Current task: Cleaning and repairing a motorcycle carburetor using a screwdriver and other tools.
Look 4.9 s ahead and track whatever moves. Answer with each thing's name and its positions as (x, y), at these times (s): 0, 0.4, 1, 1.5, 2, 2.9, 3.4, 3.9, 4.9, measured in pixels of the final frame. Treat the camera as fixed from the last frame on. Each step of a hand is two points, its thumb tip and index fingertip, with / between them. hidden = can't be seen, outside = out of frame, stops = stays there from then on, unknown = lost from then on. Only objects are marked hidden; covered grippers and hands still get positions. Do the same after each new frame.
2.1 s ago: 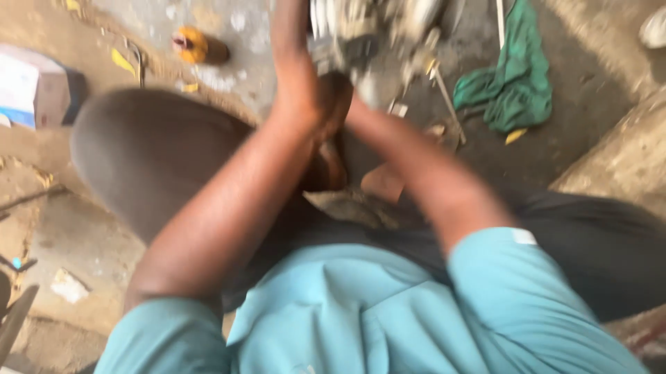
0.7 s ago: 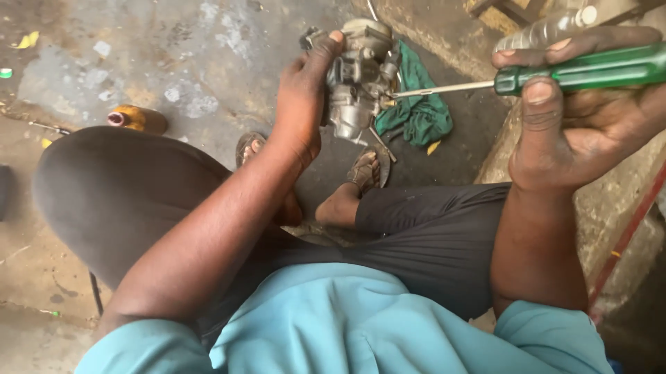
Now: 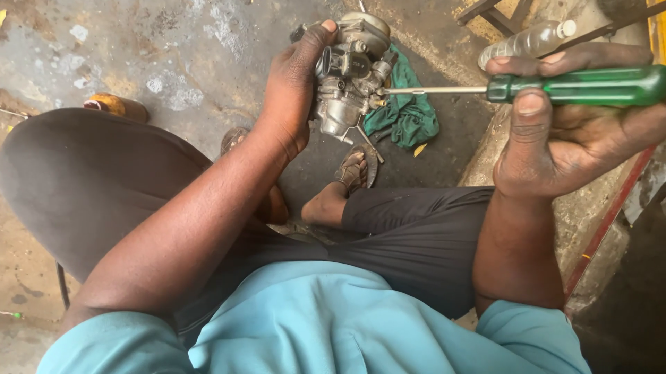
metal motorcycle carburetor: (352, 75) (349, 72) (353, 77) (350, 74) (353, 72) (299, 18) (281, 1) (280, 5) (274, 10)
green-handled screwdriver: (531, 88) (514, 86) (510, 91) (505, 94) (508, 90) (401, 92) (377, 94) (376, 104) (390, 105)
left hand: (324, 29)/(343, 42) (321, 30)/(333, 45) (330, 35)/(339, 52) (326, 34)/(336, 47) (329, 32)/(337, 44) outside outside outside outside
right hand: (525, 86)/(664, 67) (503, 107)/(658, 55) (512, 101)/(623, 44) (507, 95)/(607, 38) (508, 94)/(604, 35) (409, 124)/(410, 91) (375, 119)/(381, 82) (373, 118)/(376, 92) (391, 128)/(384, 101)

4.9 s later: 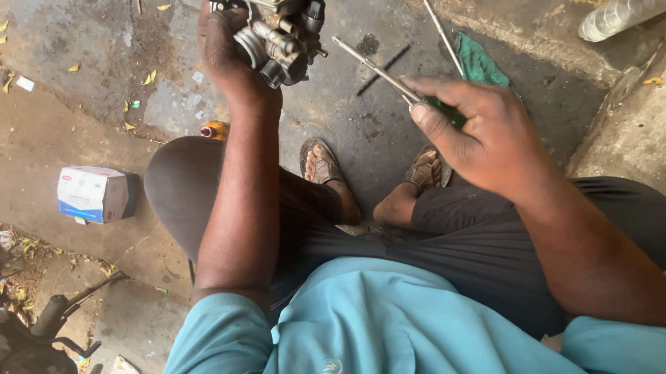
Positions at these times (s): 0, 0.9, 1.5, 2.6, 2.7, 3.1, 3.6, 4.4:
metal motorcycle carburetor: (283, 34) (307, 47) (316, 52) (327, 55) (327, 55) (323, 54) (324, 56) (334, 62)
green-handled screwdriver: (408, 93) (383, 116) (383, 111) (394, 87) (393, 87) (389, 88) (391, 89) (428, 74)
left hand: (230, 19)/(234, 7) (253, 19)/(262, 18) (259, 18)/(270, 26) (281, 26)/(291, 36) (281, 27)/(291, 36) (281, 25)/(290, 34) (284, 25)/(292, 34) (294, 31)/(304, 37)
right hand: (411, 119)/(403, 90) (383, 132)/(375, 104) (384, 129)/(377, 97) (414, 99)/(393, 91) (412, 96)/(391, 90) (412, 101)/(387, 92) (416, 94)/(395, 88) (453, 85)/(473, 59)

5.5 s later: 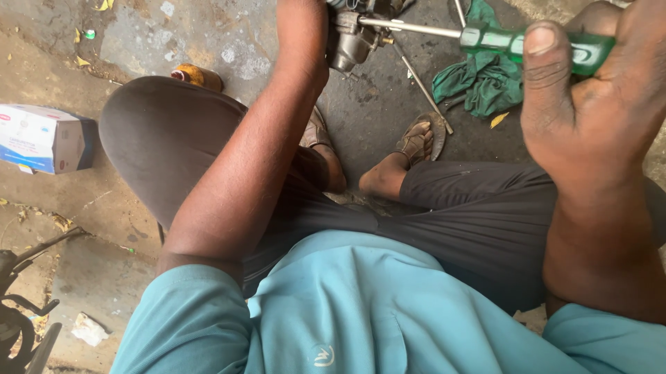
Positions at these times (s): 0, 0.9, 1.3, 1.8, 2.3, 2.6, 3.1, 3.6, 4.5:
green-handled screwdriver: (489, 39) (500, 30) (501, 31) (500, 31) (497, 34) (500, 34) (497, 33) stops
right hand: (495, 69)/(575, 28) (535, 65)/(582, 32) (520, 64)/(569, 28) (538, 56)/(568, 36) (527, 58)/(568, 29) (524, 55)/(566, 32) (540, 55)/(579, 34) (519, 52)/(574, 14) (539, 54)/(579, 24)

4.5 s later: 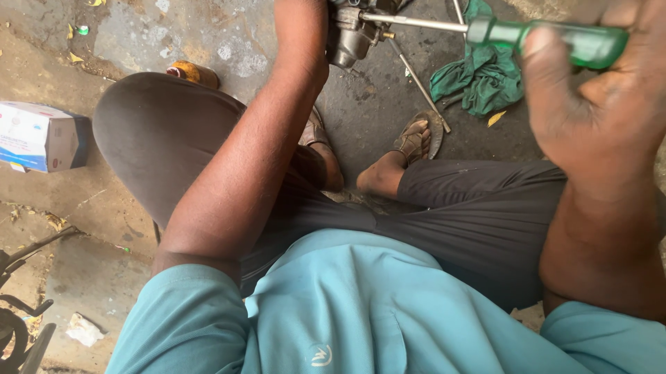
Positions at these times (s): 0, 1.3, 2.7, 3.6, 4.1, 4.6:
metal motorcycle carburetor: (357, 24) (406, 34) (399, 42) stops
green-handled screwdriver: (497, 32) (441, 107) (489, 87) (441, 109) (438, 104) (429, 117)
small brass screw: hidden hidden (430, 75) (388, 65) (392, 65) (396, 66)
left hand: outside outside/(360, 23) outside outside/(370, 1) outside outside/(375, 13)
right hand: (542, 54)/(583, 25) (430, 50)/(434, 54) (438, 78)/(450, 70) (396, 81)/(404, 69) (393, 79)/(406, 68) (394, 75)/(407, 72)

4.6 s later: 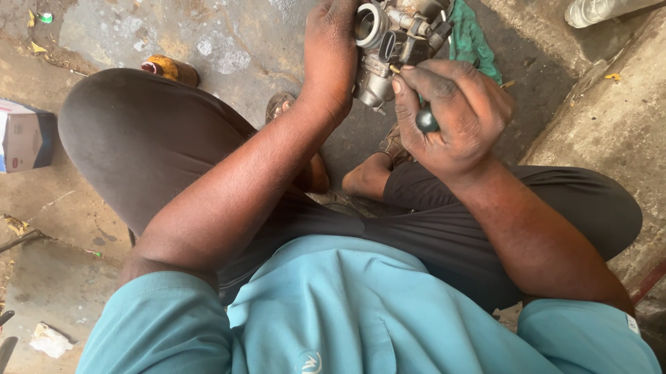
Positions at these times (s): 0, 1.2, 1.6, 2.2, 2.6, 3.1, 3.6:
green-handled screwdriver: (426, 122) (534, 78) (525, 76) (521, 79) (522, 76) (523, 74) (519, 63)
right hand: (393, 78)/(406, 76) (562, 93)/(575, 57) (544, 96)/(560, 60) (543, 102)/(560, 62) (550, 96)/(567, 57) (549, 96)/(569, 55) (545, 96)/(571, 52)

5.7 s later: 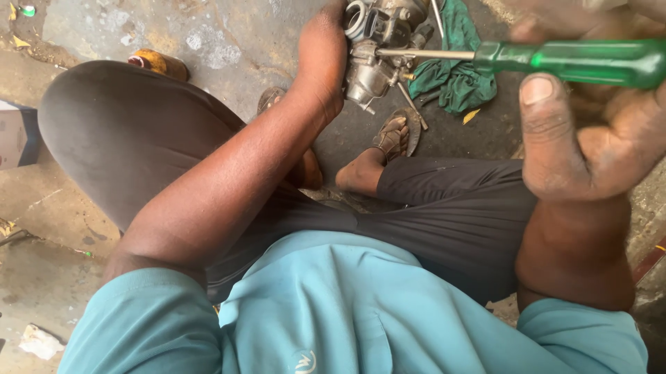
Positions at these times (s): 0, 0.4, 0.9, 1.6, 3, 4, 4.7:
metal motorcycle carburetor: (383, 45) (383, 42) (384, 40) (379, 39) (379, 26) (412, 102) (480, 366)
green-handled screwdriver: (526, 57) (519, 63) (518, 68) (508, 78) (552, 99) outside hidden
left hand: (339, 4)/(362, 17) (338, 2)/(361, 14) outside/(362, 15) outside/(358, 11) outside/(353, 0) (397, 61)/(400, 68) outside
right hand: (563, 74)/outside (506, 85)/outside (492, 78)/(605, 2) (504, 86)/(617, 11) (520, 71)/(625, 14) outside (441, 354)/(574, 250)

